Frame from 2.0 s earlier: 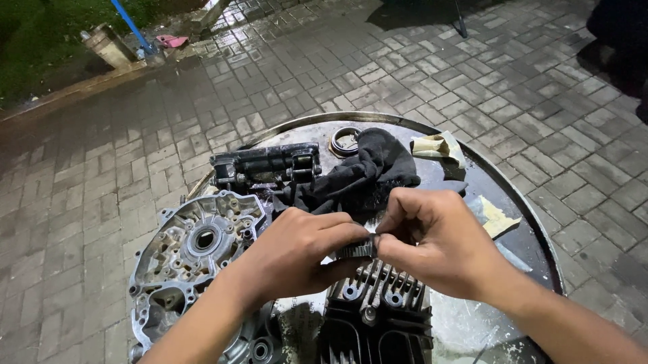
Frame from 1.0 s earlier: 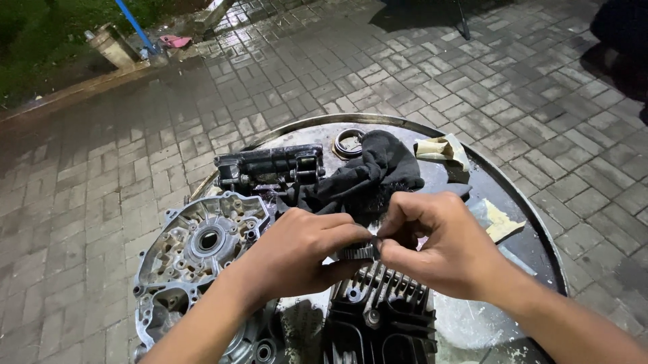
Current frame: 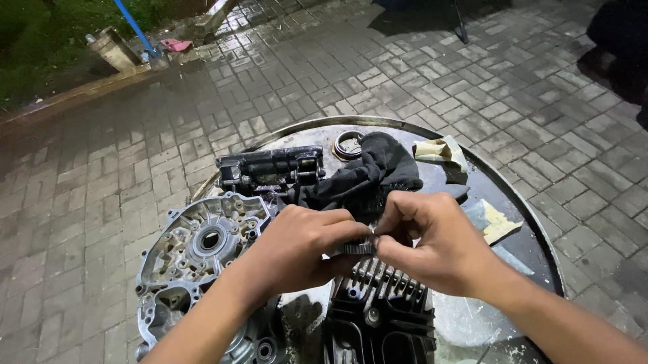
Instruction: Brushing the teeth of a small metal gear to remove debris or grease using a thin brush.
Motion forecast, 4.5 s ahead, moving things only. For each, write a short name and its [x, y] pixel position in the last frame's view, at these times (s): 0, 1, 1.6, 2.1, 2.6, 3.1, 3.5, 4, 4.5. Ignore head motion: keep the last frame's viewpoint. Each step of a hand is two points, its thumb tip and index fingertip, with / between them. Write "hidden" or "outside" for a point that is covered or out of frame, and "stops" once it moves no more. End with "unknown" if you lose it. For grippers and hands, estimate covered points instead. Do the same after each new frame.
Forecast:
small metal gear: [355, 246] [356, 242] [362, 252] [362, 244] [359, 246] [353, 230] [352, 229] [349, 227] [349, 225]
thin brush with silver handle: hidden hidden hidden hidden hidden hidden hidden [432, 245] [478, 215]
small gray sandpaper piece: [374, 242] [375, 236] [381, 250] [389, 244] [380, 251] [385, 226] [392, 229] [403, 235] [416, 241]
left hand: [358, 255]/[367, 236] [364, 250]/[369, 237] [373, 262]/[378, 241] [365, 252]/[373, 230] [369, 256]/[373, 231] [358, 231]/[362, 211] [357, 235]/[363, 212] [358, 235]/[360, 209] [357, 232]/[361, 206]
right hand: [381, 245]/[386, 247] [384, 240]/[391, 243] [389, 254]/[393, 254] [390, 244]/[398, 244] [382, 253]/[385, 254] [395, 230]/[395, 231] [424, 250]/[432, 252] [434, 251]/[446, 246] [444, 225]/[443, 219]

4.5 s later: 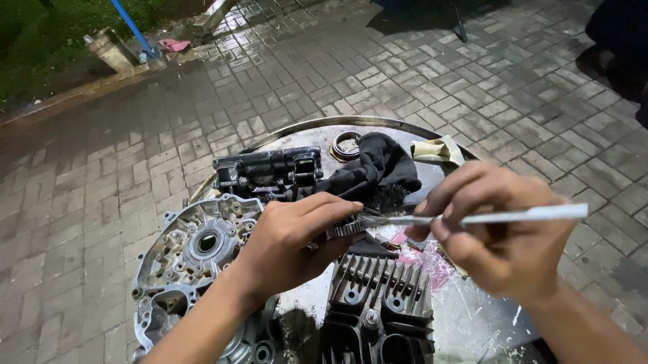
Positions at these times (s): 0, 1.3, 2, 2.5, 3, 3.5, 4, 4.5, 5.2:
small metal gear: [346, 226] [347, 231] [346, 225] [345, 225] [342, 227] [340, 236] [342, 227] [342, 229] [349, 254]
thin brush with silver handle: [476, 217] [463, 285] [470, 280] [467, 284] [463, 298] [454, 284] [429, 305] [426, 304] [458, 316]
left hand: [354, 234]/[358, 207] [357, 234]/[359, 210] [347, 231]/[354, 204] [348, 233]/[355, 206] [345, 236]/[351, 207] [350, 244]/[355, 213] [347, 237]/[351, 210] [347, 237]/[353, 209] [362, 265]/[364, 235]
right hand: [441, 227]/[440, 221] [427, 294]/[441, 283] [436, 257]/[463, 280] [434, 260]/[457, 282] [434, 300]/[450, 296] [400, 261]/[445, 271] [379, 280]/[422, 296] [379, 271]/[420, 291] [386, 284]/[430, 307]

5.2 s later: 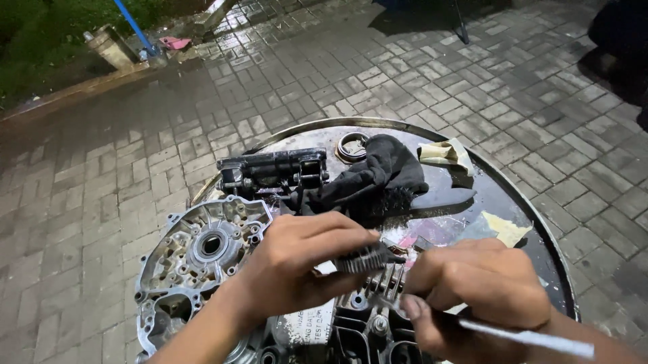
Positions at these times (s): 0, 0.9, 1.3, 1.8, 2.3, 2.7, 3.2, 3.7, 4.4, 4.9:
small metal gear: [361, 259] [358, 277] [356, 265] [357, 260] [362, 266] [365, 266] [366, 269] [367, 265] stops
thin brush with silver handle: [479, 327] [474, 303] [460, 304] [473, 296] [496, 279] [496, 270] [496, 271] [482, 307] [470, 317] [471, 318]
left hand: [374, 271]/[377, 240] [372, 284]/[377, 252] [361, 280]/[372, 241] [365, 269]/[372, 238] [361, 278]/[371, 241] [364, 273]/[369, 240] [370, 261]/[369, 245] [369, 265]/[371, 239] [370, 266]/[374, 239] [368, 272]/[372, 240]
right hand: [402, 292]/[448, 316] [404, 299]/[461, 293] [409, 275]/[447, 302] [387, 274]/[392, 261] [398, 283]/[411, 292] [393, 287]/[405, 300] [385, 285]/[400, 298] [387, 281]/[395, 286] [392, 281]/[400, 289] [392, 283]/[404, 292]

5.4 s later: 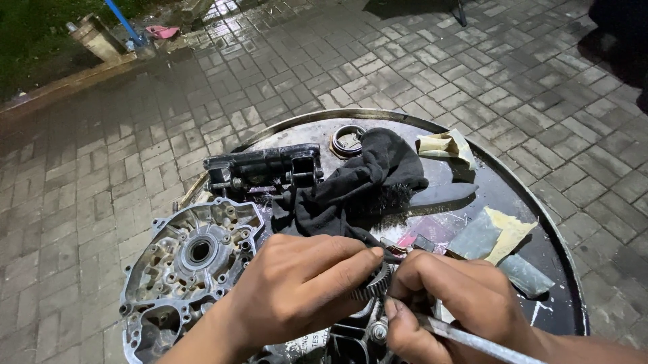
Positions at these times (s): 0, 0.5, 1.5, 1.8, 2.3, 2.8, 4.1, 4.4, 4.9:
small metal gear: [370, 284] [369, 282] [367, 282] [367, 282] [369, 281] [369, 281] [359, 264] stops
thin brush with silver handle: [471, 340] [469, 339] [454, 341] [469, 339] [490, 339] [484, 339] [500, 320] [497, 312] [497, 306]
left hand: [371, 284]/[373, 253] [368, 281]/[372, 252] [372, 281]/[369, 253] [372, 291]/[371, 254] [367, 296]/[374, 253] [371, 292]/[375, 253] [365, 279]/[366, 237] stops
right hand: [395, 299]/[406, 308] [396, 298]/[405, 306] [391, 298]/[404, 309] [393, 299]/[408, 309] [393, 301]/[410, 310] [391, 301]/[405, 311] [386, 288]/[396, 292] [383, 285]/[394, 294] [381, 278]/[397, 289]

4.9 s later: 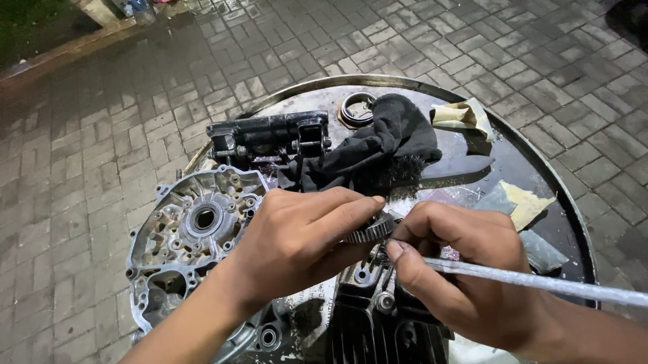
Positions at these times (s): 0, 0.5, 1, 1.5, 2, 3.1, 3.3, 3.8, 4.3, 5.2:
small metal gear: [371, 229] [368, 225] [368, 226] [375, 231] [377, 228] [368, 236] [367, 235] [366, 235] [345, 203] [344, 181]
thin brush with silver handle: [514, 278] [514, 281] [517, 282] [518, 293] [503, 306] [521, 293] [517, 298] [512, 290] [495, 250] [492, 193]
left hand: [376, 247]/[376, 202] [375, 237]/[373, 200] [375, 237]/[373, 200] [376, 243]/[373, 205] [369, 232]/[371, 205] [373, 253]/[377, 218] [377, 249]/[379, 216] [375, 254]/[378, 211] [363, 216]/[361, 185] [348, 191]/[357, 163]
right hand: [391, 247]/[407, 259] [391, 245]/[404, 256] [392, 241]/[406, 256] [393, 245]/[410, 257] [396, 243]/[407, 253] [393, 259]/[407, 267] [399, 265]/[402, 274] [387, 256]/[402, 264] [389, 218]/[401, 229] [387, 189]/[389, 199]

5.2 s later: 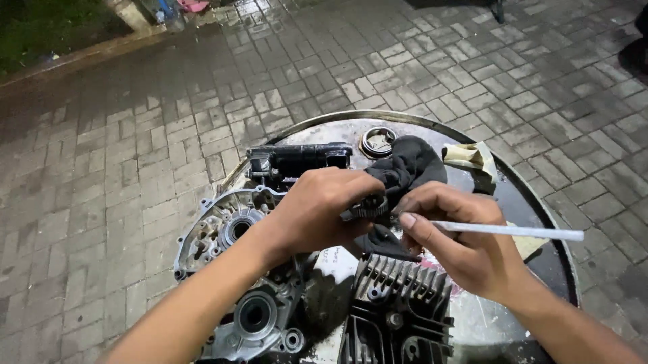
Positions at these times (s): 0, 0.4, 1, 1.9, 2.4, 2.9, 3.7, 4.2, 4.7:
small metal gear: [366, 207] [365, 223] [368, 227] [371, 232] [371, 228] [377, 233] [376, 240] [382, 248] [381, 249]
thin brush with silver handle: [486, 229] [482, 244] [482, 263] [483, 272] [492, 264] [490, 267] [488, 283] [488, 288] [490, 296]
left hand: [368, 215]/[378, 193] [380, 238]/[379, 213] [384, 248]/[384, 215] [389, 254]/[383, 223] [387, 246]/[383, 214] [388, 258]/[381, 222] [394, 257]/[387, 228] [393, 270]/[385, 236] [388, 267]/[386, 236]
right hand: [403, 219]/[404, 226] [397, 231]/[398, 237] [393, 250]/[395, 247] [391, 248]/[399, 249] [401, 244]/[410, 248] [396, 248]/[408, 252] [397, 249]/[413, 255] [400, 259]/[419, 264] [399, 258]/[418, 264]

